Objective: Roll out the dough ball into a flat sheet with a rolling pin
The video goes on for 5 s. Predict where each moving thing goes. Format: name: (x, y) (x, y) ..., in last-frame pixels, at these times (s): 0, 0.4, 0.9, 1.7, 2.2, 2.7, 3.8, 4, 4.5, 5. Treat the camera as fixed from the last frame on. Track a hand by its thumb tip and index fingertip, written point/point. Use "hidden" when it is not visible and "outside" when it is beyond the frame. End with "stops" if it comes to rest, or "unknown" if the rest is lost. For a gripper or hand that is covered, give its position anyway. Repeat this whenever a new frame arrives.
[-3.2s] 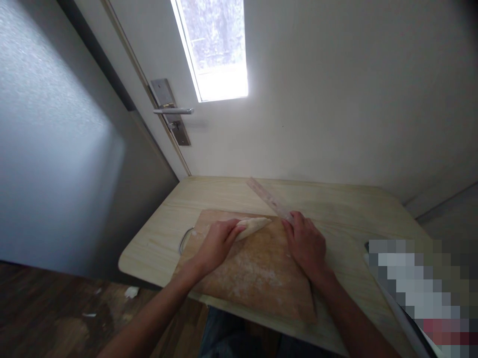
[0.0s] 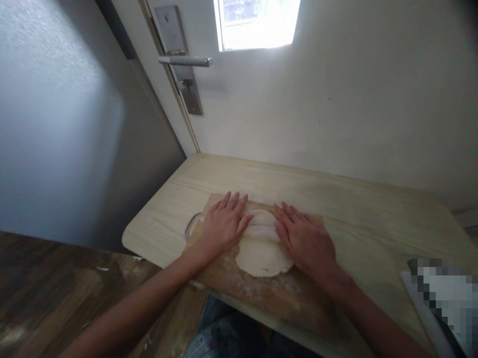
flattened round of dough: (264, 246) (264, 246) (270, 237) (263, 212) (267, 241) (259, 240) stops
wooden rolling pin: (263, 230) (261, 216) (283, 206) (339, 204) (304, 223) (264, 233) (263, 212) (263, 214) (262, 223) (264, 231)
left hand: (252, 218)/(248, 198) (250, 191)/(244, 181) (282, 276)/(283, 247) (263, 226)/(258, 226) (277, 279)/(281, 244) (253, 226)/(251, 208) (248, 189)/(244, 193) (243, 193)/(241, 195) (244, 206)/(241, 202) (244, 216)/(245, 204)
right hand: (278, 225)/(275, 207) (273, 207)/(276, 195) (296, 224)/(304, 221) (354, 237)/(362, 239) (321, 245)/(327, 240) (271, 240)/(272, 214) (278, 192)/(281, 199) (280, 196)/(283, 202) (281, 213)/(281, 212) (284, 222)/(280, 205)

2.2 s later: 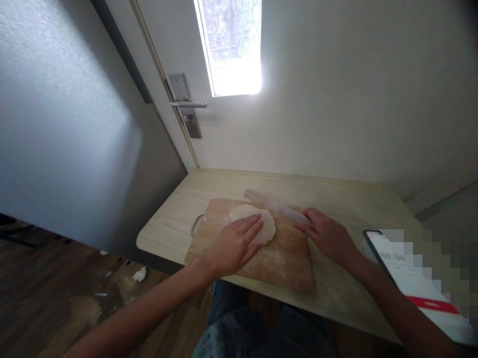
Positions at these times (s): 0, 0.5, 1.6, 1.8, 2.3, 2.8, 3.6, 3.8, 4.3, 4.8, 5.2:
wooden rolling pin: (282, 210) (254, 222) (254, 209) (254, 210) (253, 216) (254, 221) (254, 209) (254, 208) (254, 210) (249, 223) (251, 214)
left hand: (261, 244)/(264, 223) (245, 217)/(244, 205) (240, 191)/(238, 195) (237, 195)/(235, 198) (238, 204)/(235, 203) (238, 211)/(238, 203) (240, 188)/(239, 188) (238, 188)/(237, 189) (236, 195)/(235, 200) (232, 220)/(231, 214) (235, 203)/(235, 195)
right hand: (295, 223)/(300, 221) (260, 225)/(259, 207) (264, 191)/(268, 198) (265, 194)/(269, 199) (266, 205)/(268, 207) (268, 211)/(265, 200) (267, 193)/(267, 185) (268, 193)/(268, 186) (267, 203)/(268, 203) (265, 223)/(262, 213) (262, 205)/(261, 198)

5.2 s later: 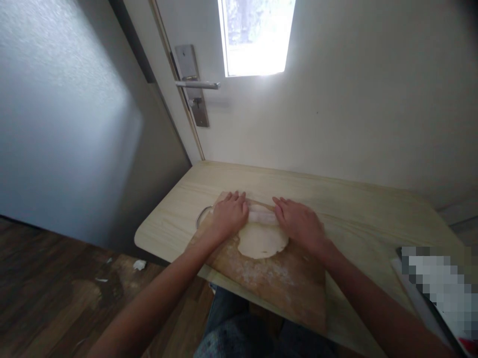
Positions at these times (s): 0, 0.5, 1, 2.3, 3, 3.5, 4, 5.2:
left hand: (245, 204)/(245, 195) (246, 192)/(245, 189) (244, 196)/(241, 199) (246, 194)/(245, 185) (245, 210)/(243, 204) (245, 213)/(244, 203) (247, 192)/(244, 187) (245, 215)/(242, 206)
right hand: (277, 208)/(274, 200) (276, 194)/(275, 190) (279, 201)/(278, 199) (274, 194)/(272, 190) (277, 215)/(275, 213) (277, 219)/(273, 210) (273, 196)/(271, 194) (272, 218)/(270, 208)

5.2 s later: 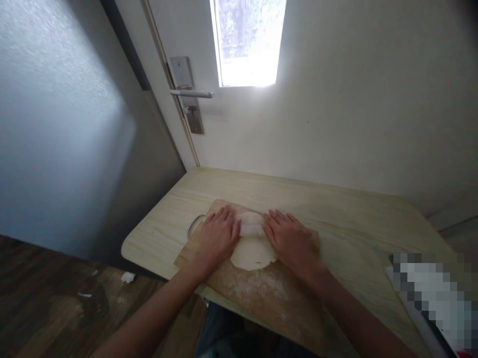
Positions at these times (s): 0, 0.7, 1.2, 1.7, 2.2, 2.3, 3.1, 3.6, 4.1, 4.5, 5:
wooden rolling pin: (256, 230) (254, 214) (259, 236) (256, 229) (257, 212) (256, 211) (258, 241) (255, 222) (255, 213) stops
left hand: (239, 223)/(236, 214) (238, 196)/(233, 201) (252, 230)/(249, 223) (252, 221)/(252, 212) (251, 195)/(248, 200) (250, 194)/(247, 200) (251, 252)/(251, 233) (251, 214)/(249, 203) (251, 197)/(246, 201) (251, 199)/(246, 200) (252, 197)/(247, 193)
right hand: (266, 227)/(264, 216) (263, 199)/(265, 205) (267, 233)/(264, 225) (256, 221)/(253, 211) (256, 195)/(255, 198) (256, 195)/(257, 200) (259, 253)/(254, 234) (255, 213)/(254, 204) (256, 197)/(256, 200) (257, 200)/(258, 205) (258, 205)/(259, 209)

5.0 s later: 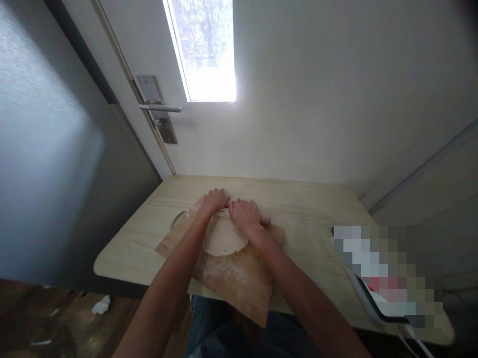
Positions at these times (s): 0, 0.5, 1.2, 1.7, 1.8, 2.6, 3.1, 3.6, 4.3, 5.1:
wooden rolling pin: (231, 214) (231, 215) (229, 231) (227, 231) (227, 231) (225, 232) (224, 239) (224, 245) (245, 222) (224, 240)
left hand: (228, 198)/(224, 195) (227, 201)/(226, 202) (222, 231)/(217, 222) (209, 224)/(203, 236) (208, 225)/(201, 240) (203, 220)/(198, 233) (200, 232)/(198, 243) (206, 256)/(198, 248) (180, 238)/(177, 224) (197, 227)/(197, 238)
right hand: (232, 204)/(234, 208) (230, 208)/(233, 212) (232, 241)/(223, 230) (242, 219)/(246, 223) (242, 220)/(247, 225) (243, 219)/(249, 229) (244, 232)/(249, 237) (245, 245)/(247, 241) (256, 242)/(260, 236) (238, 245)/(247, 240)

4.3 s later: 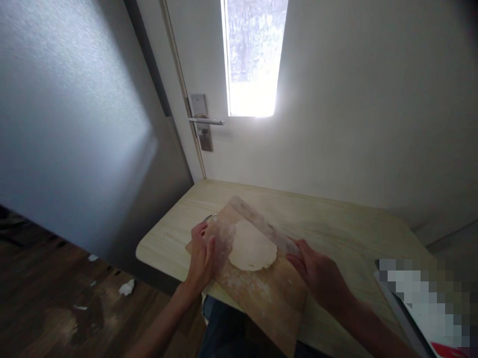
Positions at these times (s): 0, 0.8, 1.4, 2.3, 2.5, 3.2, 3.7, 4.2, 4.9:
wooden rolling pin: (273, 234) (250, 248) (250, 245) (248, 252) (248, 251) (250, 244) (248, 253) (249, 246) (249, 245)
left hand: (211, 239)/(209, 225) (225, 231)/(223, 241) (226, 227)/(222, 238) (222, 241)/(220, 252) (223, 236)/(219, 248) (226, 226)/(222, 238) (223, 242)/(220, 252) (227, 229)/(219, 244) (226, 231)/(221, 242)
right hand: (285, 257)/(288, 252) (265, 257)/(273, 253) (267, 239)/(275, 255) (271, 254)/(276, 257) (270, 247)/(277, 257) (270, 234)/(275, 245) (272, 254)/(277, 260) (271, 237)/(277, 251) (274, 241)/(278, 252)

